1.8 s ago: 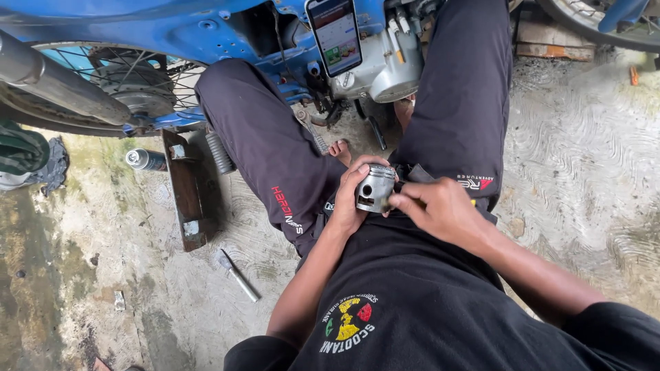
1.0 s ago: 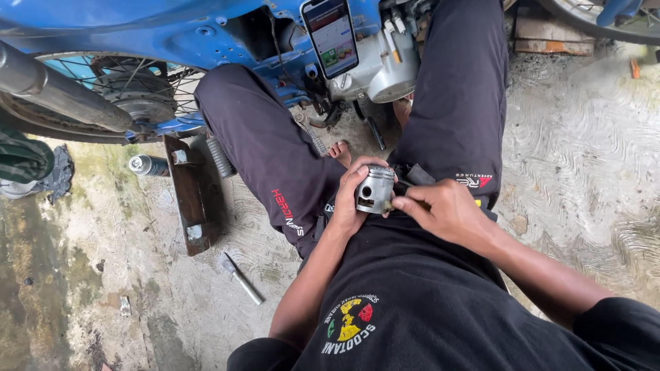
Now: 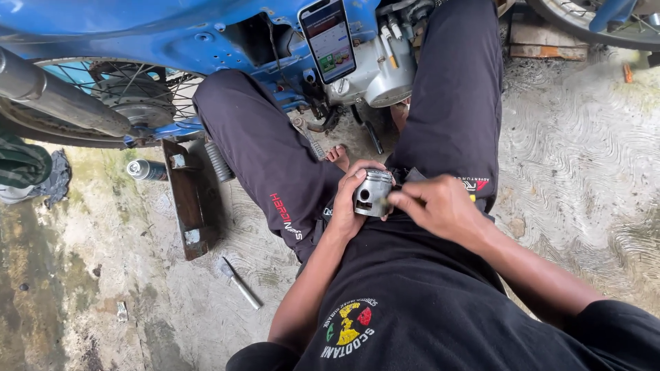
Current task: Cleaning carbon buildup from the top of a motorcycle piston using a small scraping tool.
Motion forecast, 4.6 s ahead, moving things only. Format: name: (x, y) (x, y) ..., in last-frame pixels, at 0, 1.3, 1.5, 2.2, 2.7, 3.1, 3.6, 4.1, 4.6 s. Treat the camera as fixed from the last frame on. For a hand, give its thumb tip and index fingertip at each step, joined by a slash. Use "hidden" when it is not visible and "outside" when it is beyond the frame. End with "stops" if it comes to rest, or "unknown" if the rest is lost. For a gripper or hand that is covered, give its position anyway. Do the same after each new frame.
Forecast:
right hand: (390, 199)/(420, 211) (397, 194)/(418, 207) (394, 198)/(416, 213) (396, 198)/(415, 211) (393, 199)/(412, 214) (398, 187)/(415, 207) (401, 178)/(415, 200) (398, 182)/(411, 200) (397, 191)/(413, 206)

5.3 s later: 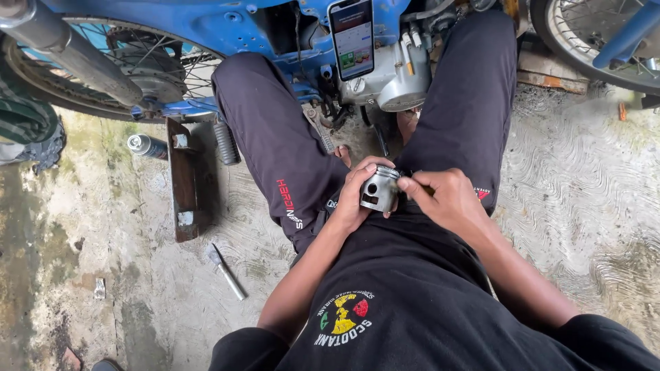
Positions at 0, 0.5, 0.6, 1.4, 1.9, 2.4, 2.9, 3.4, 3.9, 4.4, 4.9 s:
small yellow-handled scraping brush: (415, 185) (421, 188) (416, 204) (414, 202) (420, 194) (422, 185) (420, 188) (413, 185) (417, 186) (414, 198) (413, 205)
right hand: (404, 182)/(415, 200) (410, 184)/(420, 202) (399, 201)/(412, 216) (398, 197)/(415, 216) (407, 189)/(419, 208) (416, 177)/(426, 198) (411, 181)/(425, 202) (395, 179)/(415, 198) (404, 175)/(420, 200) (394, 196)/(419, 211) (394, 205)/(423, 215)

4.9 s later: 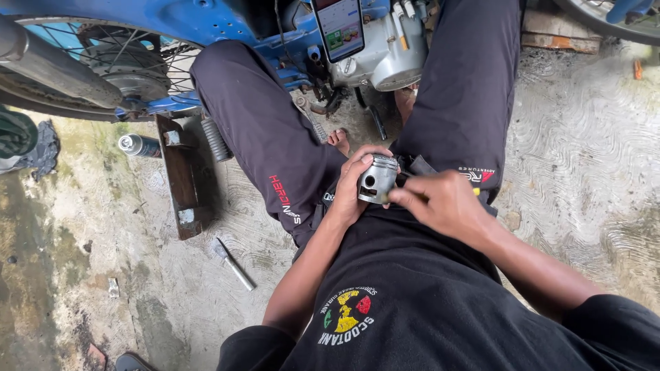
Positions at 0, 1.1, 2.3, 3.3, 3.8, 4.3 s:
silver motorcycle piston: (377, 179) (379, 180) (388, 200) (379, 204) (374, 207) (383, 201)
small yellow-handled scraping brush: (408, 195) (418, 180) (415, 208) (420, 207) (415, 201) (418, 198)
left hand: (368, 154)/(387, 150) (370, 156)/(389, 151) (374, 181)/(394, 174) (393, 242)/(387, 175) (382, 245)/(380, 178) (399, 227)/(382, 172)
right hand: (389, 196)/(420, 205) (408, 170)/(431, 196) (396, 199)/(423, 216) (388, 209)/(408, 213) (385, 206)/(412, 207) (387, 201)/(413, 209)

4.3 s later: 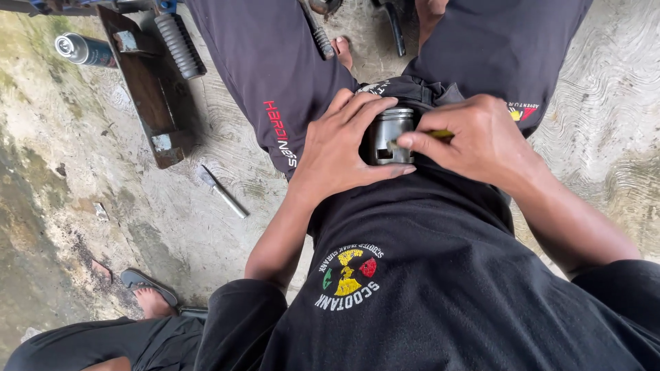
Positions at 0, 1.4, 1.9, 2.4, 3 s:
silver motorcycle piston: (393, 136) (389, 139) (388, 139) (379, 139) (375, 139)
small yellow-handled scraping brush: (439, 134) (437, 139) (436, 144) (431, 150) (435, 135)
left hand: (410, 168)/(396, 98) (404, 161)/(402, 100) (407, 170)/(408, 100) (393, 191)/(394, 99) (358, 29)/outside
right hand: (401, 137)/(431, 147) (399, 144)/(428, 149) (398, 148)/(428, 151) (392, 154)/(425, 157) (400, 134)/(427, 141)

